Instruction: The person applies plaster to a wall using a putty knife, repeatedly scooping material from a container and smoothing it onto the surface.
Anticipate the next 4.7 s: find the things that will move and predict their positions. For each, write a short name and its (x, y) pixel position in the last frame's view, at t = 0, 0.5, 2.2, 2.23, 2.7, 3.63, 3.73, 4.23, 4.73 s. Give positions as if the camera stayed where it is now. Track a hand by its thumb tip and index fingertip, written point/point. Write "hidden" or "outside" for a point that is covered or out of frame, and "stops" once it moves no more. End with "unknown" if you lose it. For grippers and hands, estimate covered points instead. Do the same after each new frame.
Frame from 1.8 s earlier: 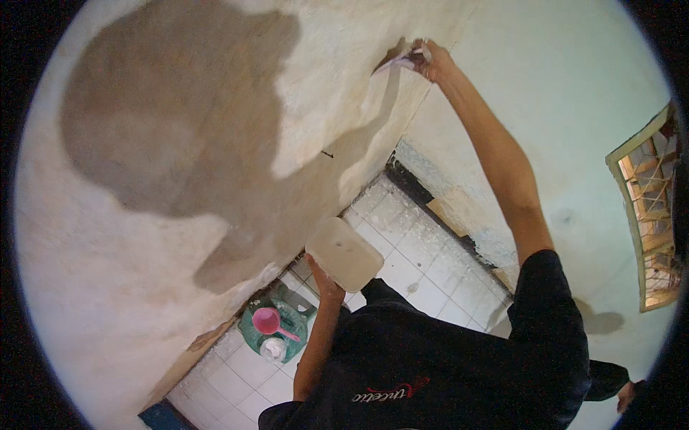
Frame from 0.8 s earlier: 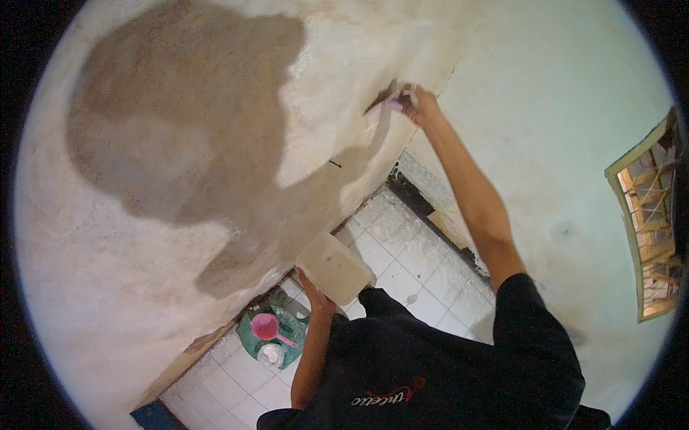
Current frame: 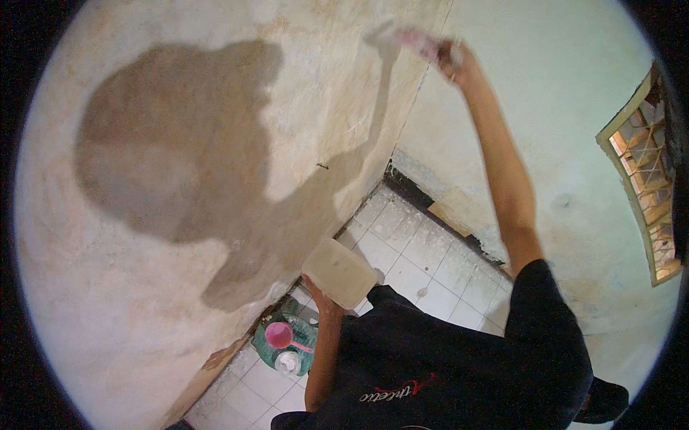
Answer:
pink plaster-covered putty knife: (417, 43) (366, 125) (379, 95) (387, 87) outside (394, 3) (383, 22) (381, 100) outside
translucent rectangular plaster container: (339, 273) (325, 281) (332, 269) (336, 266) (337, 264) (326, 269) (325, 269) (325, 273) (334, 264)
left hand: (306, 274)/(319, 258) (291, 287)/(305, 269) (296, 276)/(311, 258) (298, 274)/(312, 256) (304, 265)/(320, 250) (294, 272)/(309, 256) (295, 274)/(307, 258) (293, 285)/(301, 263) (302, 268)/(315, 254)
right hand: (449, 37)/(434, 39) (375, 109)/(372, 112) (399, 79)/(393, 80) (401, 72)/(395, 73) outside (390, 15)/(392, 6) (385, 38)/(385, 24) (387, 83)/(384, 87) outside

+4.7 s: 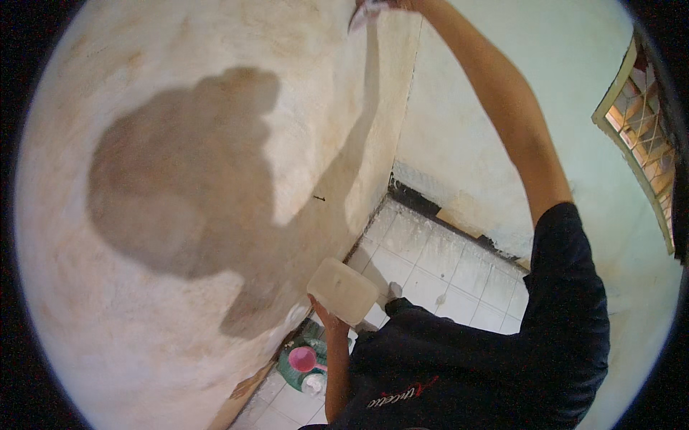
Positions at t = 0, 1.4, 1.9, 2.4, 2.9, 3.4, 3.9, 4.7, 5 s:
pink plaster-covered putty knife: (367, 13) (370, 94) (408, 6) (380, 67) (369, 17) (364, 111) (354, 267) (328, 279) (319, 280)
translucent rectangular plaster container: (342, 291) (341, 301) (343, 291) (335, 299) (342, 299) (338, 302) (345, 277) (334, 274) (329, 276)
left hand: (311, 299)/(323, 283) (311, 306)/(317, 294) (330, 293)/(324, 282) (308, 305)/(314, 288) (309, 307)/(320, 289) (311, 303)/(321, 283) (312, 291)/(325, 266) (310, 302)/(319, 278) (304, 306)/(312, 281)
right hand: outside (383, 73)/(376, 78) (412, 10)/(410, 12) (388, 67)/(387, 65) outside/(375, 3) outside (368, 257)/(363, 252) (341, 291)/(331, 276) (333, 292)/(320, 277)

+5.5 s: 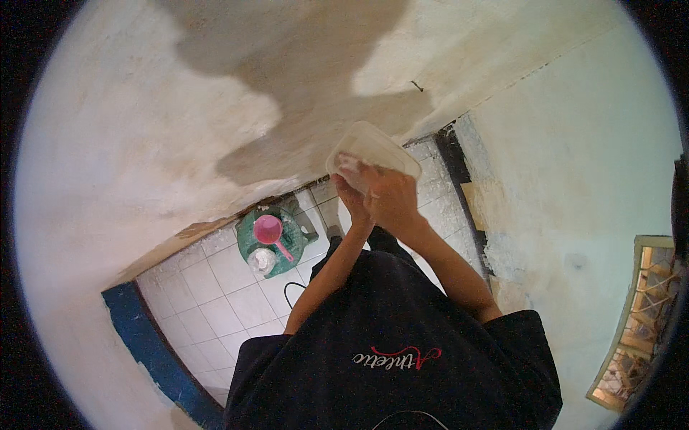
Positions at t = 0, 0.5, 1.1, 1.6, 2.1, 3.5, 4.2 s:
pink plaster-covered putty knife: (353, 168) (366, 150) (376, 147) (365, 180) (390, 164) (368, 159) (414, 151)
translucent rectangular plaster container: (372, 161) (372, 159) (377, 167) (381, 166) (376, 169) (372, 149) (390, 152)
left hand: (335, 185)/(344, 162) (338, 176)/(350, 159) (344, 178)/(356, 158) (344, 178)/(359, 160) (342, 175)/(361, 159) (325, 166)/(343, 148) (350, 157)/(368, 142)
right hand: (354, 185)/(362, 166) (375, 170)/(373, 153) (388, 167)/(384, 152) (382, 182)/(376, 167) (391, 179)/(387, 163) (388, 175)/(380, 156) (427, 149)/(425, 140)

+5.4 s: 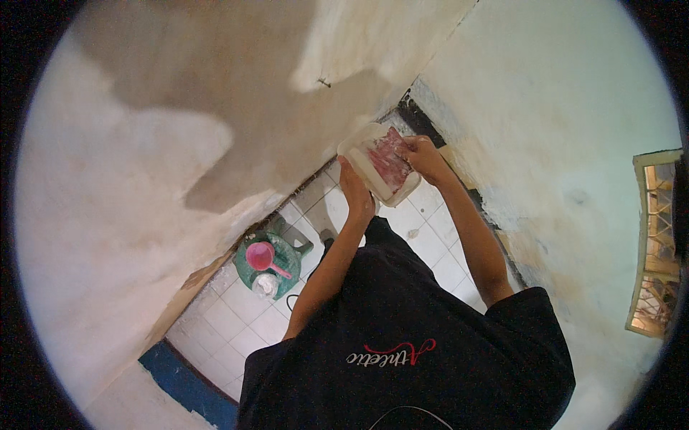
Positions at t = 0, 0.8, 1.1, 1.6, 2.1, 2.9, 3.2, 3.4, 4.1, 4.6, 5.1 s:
pink plaster-covered putty knife: (388, 159) (440, 84) (432, 54) outside (410, 62) outside (446, 55) (426, 46) outside (437, 51) outside
translucent rectangular plaster container: (379, 164) (400, 110) (394, 124) (384, 139) (355, 160) (365, 156) (356, 160) (350, 163) (380, 139) (364, 155) (371, 146)
left hand: (340, 158)/(359, 149) (363, 104)/(381, 97) (354, 122)/(367, 113) (349, 135)/(364, 124) (322, 166)/(332, 149) (328, 155)/(343, 141) (322, 163)/(331, 147) (317, 168)/(329, 148) (346, 144)/(352, 129) (328, 162)/(337, 146) (335, 148)/(347, 132)
right hand: (397, 150)/(394, 149) (458, 84)/(446, 80) (436, 47)/(425, 49) outside (421, 51)/(416, 56) outside (455, 43)/(440, 44) (443, 33)/(432, 35) outside (439, 44)/(431, 46) outside

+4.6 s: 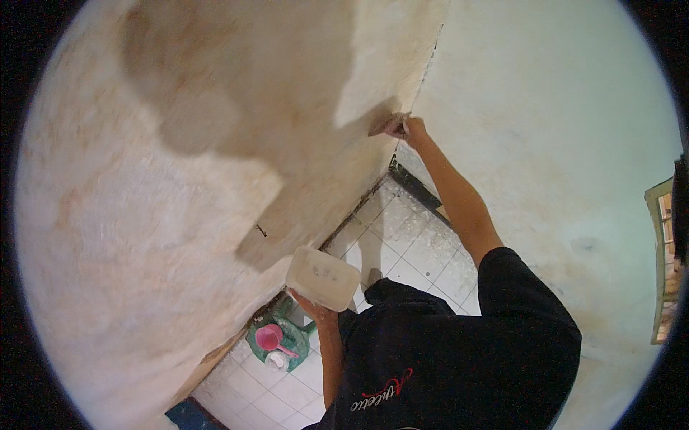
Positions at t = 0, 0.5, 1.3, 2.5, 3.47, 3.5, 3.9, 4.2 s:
pink plaster-covered putty knife: (390, 126) (390, 29) (386, 105) (386, 136) (344, 38) (338, 55) (329, 307) (337, 303)
translucent rectangular plaster container: (323, 278) (329, 267) (309, 284) (316, 269) (319, 269) (316, 272) (329, 280) (339, 293)
left hand: (288, 295)/(296, 274) (293, 279)/(305, 256) (269, 295)/(282, 273) (276, 267)/(295, 252) (282, 264)/(304, 250) (288, 268)/(305, 251) (291, 280)/(313, 258) (302, 292)/(328, 270)
right hand: (390, 117)/(382, 122) (406, 3)/(397, 7) (385, 88)/(381, 94) (387, 127)/(386, 133) (397, 16)/(391, 28) (400, 33)/(395, 47) (348, 302)/(346, 287) (350, 303)/(349, 293)

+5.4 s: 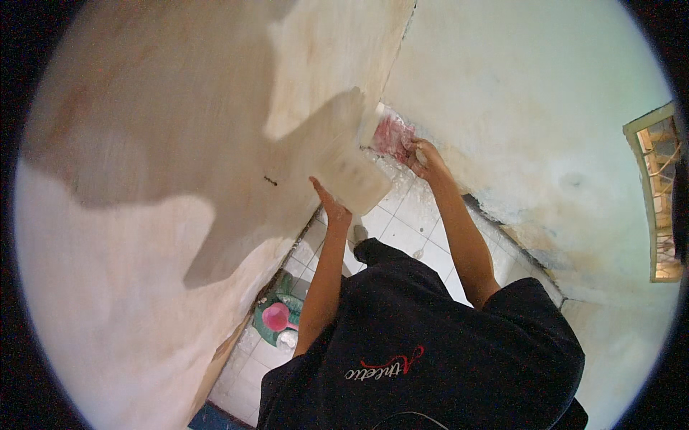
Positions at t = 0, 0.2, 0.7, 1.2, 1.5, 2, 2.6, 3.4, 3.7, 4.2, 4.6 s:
pink plaster-covered putty knife: (392, 137) (383, 116) (364, 65) (360, 115) (362, 92) (397, 41) (367, 72) (363, 73) (373, 22) (387, 81) (357, 49)
translucent rectangular plaster container: (352, 180) (343, 189) (335, 206) (320, 234) (324, 231) (328, 223) (323, 230) (321, 230) (328, 220) (319, 238) (322, 234)
left hand: (311, 182)/(329, 164) (304, 195)/(318, 176) (300, 214)/(314, 195) (295, 241)/(297, 222) (295, 241)/(303, 220) (290, 237)/(301, 216) (288, 246)/(299, 222) (288, 240)/(299, 218) (292, 231)/(305, 209) (284, 247)/(296, 224) (286, 244)/(298, 221)
right hand: (401, 139)/(394, 137) (388, 114)/(384, 113) (372, 52)/(371, 57) (373, 102)/(368, 112) (367, 79)/(366, 87) (404, 49)/(398, 47) (372, 64)/(373, 70) (371, 61)/(375, 69) (386, 8)/(389, 18) (402, 77)/(397, 81) (369, 36)/(375, 45)

